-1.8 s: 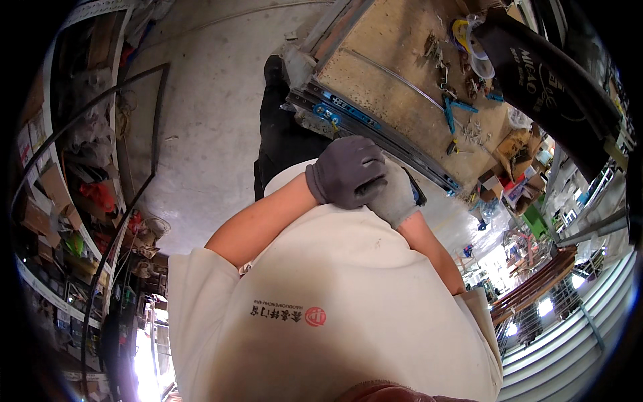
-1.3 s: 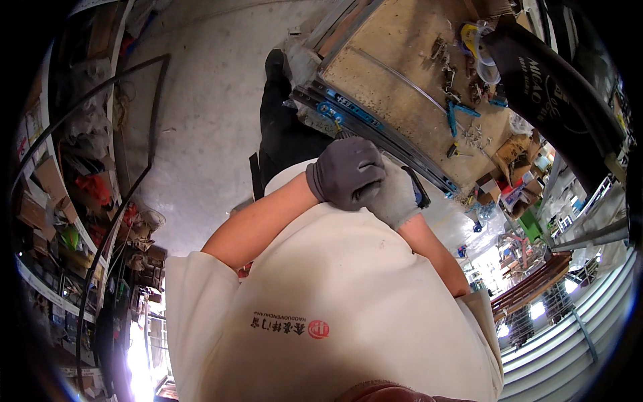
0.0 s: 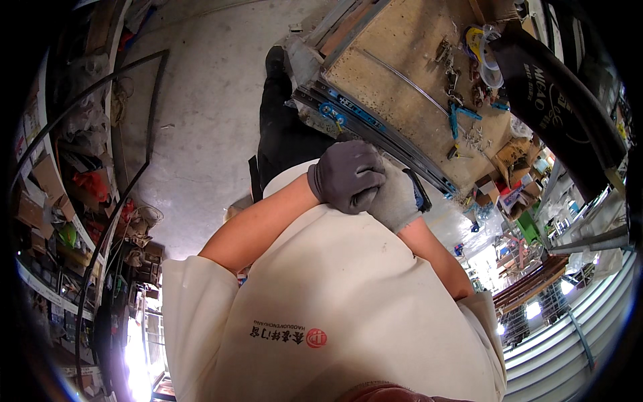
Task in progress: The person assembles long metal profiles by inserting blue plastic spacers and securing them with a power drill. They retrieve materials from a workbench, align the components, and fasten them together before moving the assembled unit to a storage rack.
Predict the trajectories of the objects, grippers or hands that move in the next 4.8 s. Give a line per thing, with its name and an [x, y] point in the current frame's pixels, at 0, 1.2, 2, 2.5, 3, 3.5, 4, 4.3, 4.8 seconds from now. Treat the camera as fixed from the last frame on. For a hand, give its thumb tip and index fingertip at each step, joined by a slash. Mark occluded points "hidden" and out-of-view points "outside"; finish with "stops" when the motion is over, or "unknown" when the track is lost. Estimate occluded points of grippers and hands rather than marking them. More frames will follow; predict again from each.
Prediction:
blue cordless power drill: [419, 193] [422, 191] [422, 190] [427, 216] [413, 240] [428, 263] [443, 258] [452, 249] [458, 245]
left hand: [373, 185]/[380, 180] [371, 184]/[380, 179] [367, 180]/[376, 177] [387, 206]/[403, 205] [406, 225]/[417, 229] [426, 258]/[435, 256] [444, 247]/[451, 246] [452, 239]/[459, 239] [455, 237]/[461, 235]
right hand: [360, 185]/[362, 153] [361, 184]/[362, 153] [361, 184]/[362, 150] [372, 196]/[378, 173] [389, 215]/[392, 207] [420, 244]/[427, 238] [437, 237]/[442, 229] [441, 231]/[442, 220] [442, 231]/[444, 221]

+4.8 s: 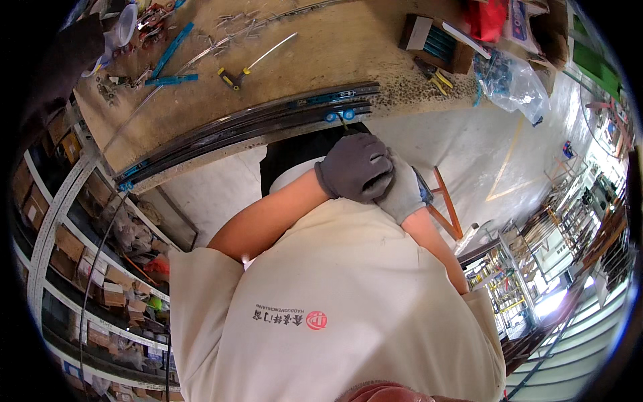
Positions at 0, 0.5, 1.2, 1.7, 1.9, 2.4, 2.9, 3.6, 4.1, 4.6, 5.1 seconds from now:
blue cordless power drill: [422, 188] [422, 189] [421, 188] [418, 183] [417, 183] [413, 184] [411, 185] [410, 184] [412, 182] [416, 182] [380, 168]
left hand: [382, 180]/[387, 170] [380, 181]/[385, 169] [376, 177]/[384, 167] [370, 179]/[381, 168] [370, 177]/[381, 166] [364, 177]/[374, 169] [360, 179]/[370, 171] [356, 183]/[367, 171] [357, 182]/[367, 170] [359, 177]/[366, 165] [276, 136]/[270, 125]
right hand: [362, 180]/[369, 156] [360, 183]/[370, 156] [358, 180]/[372, 154] [360, 176]/[365, 157] [363, 178]/[367, 157] [360, 179]/[360, 152] [356, 180]/[361, 159] [348, 181]/[357, 154] [352, 178]/[363, 156] [355, 177]/[358, 151] [375, 191]/[387, 145]

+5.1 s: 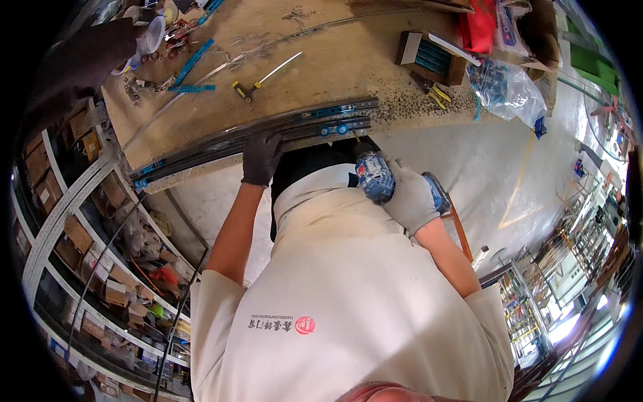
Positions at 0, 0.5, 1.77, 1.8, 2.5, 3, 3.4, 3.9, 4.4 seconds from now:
blue cordless power drill: [378, 177] [379, 184] hidden hidden [234, 204] [360, 82] [391, 69] [388, 63] [388, 63]
left hand: [283, 148]/[278, 137] [325, 135]/[322, 119] [176, 154]/[161, 156] [177, 156]/[163, 157] [259, 227]/[257, 225] [253, 223]/[250, 220] [245, 225]/[243, 221] [241, 222]/[241, 217] [182, 208]/[179, 204]
right hand: [371, 196]/[382, 153] [381, 198]/[383, 157] [181, 172]/[180, 155] [177, 173]/[175, 156] [241, 162]/[232, 161] [350, 73]/[357, 63] [382, 62]/[392, 53] [370, 108]/[383, 97] [391, 104]/[407, 94]

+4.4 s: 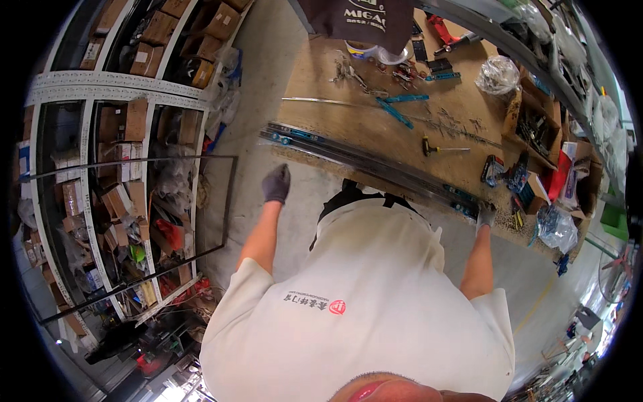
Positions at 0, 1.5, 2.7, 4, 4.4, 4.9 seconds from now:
bundle of dark metal profiles with blue inserts: [376, 167] [400, 214] [326, 306] [523, 329] [546, 316] [555, 328]
left hand: [288, 170]/[286, 166] [343, 66]/[347, 73] [424, 359]/[428, 356] [540, 379]/[533, 383] [554, 362]/[555, 357] [564, 357]/[564, 354]
right hand: [482, 206]/[493, 205] [446, 337]/[442, 336] [228, 344]/[233, 341] [424, 374]/[426, 369] [473, 365]/[475, 359] [521, 363]/[518, 361]

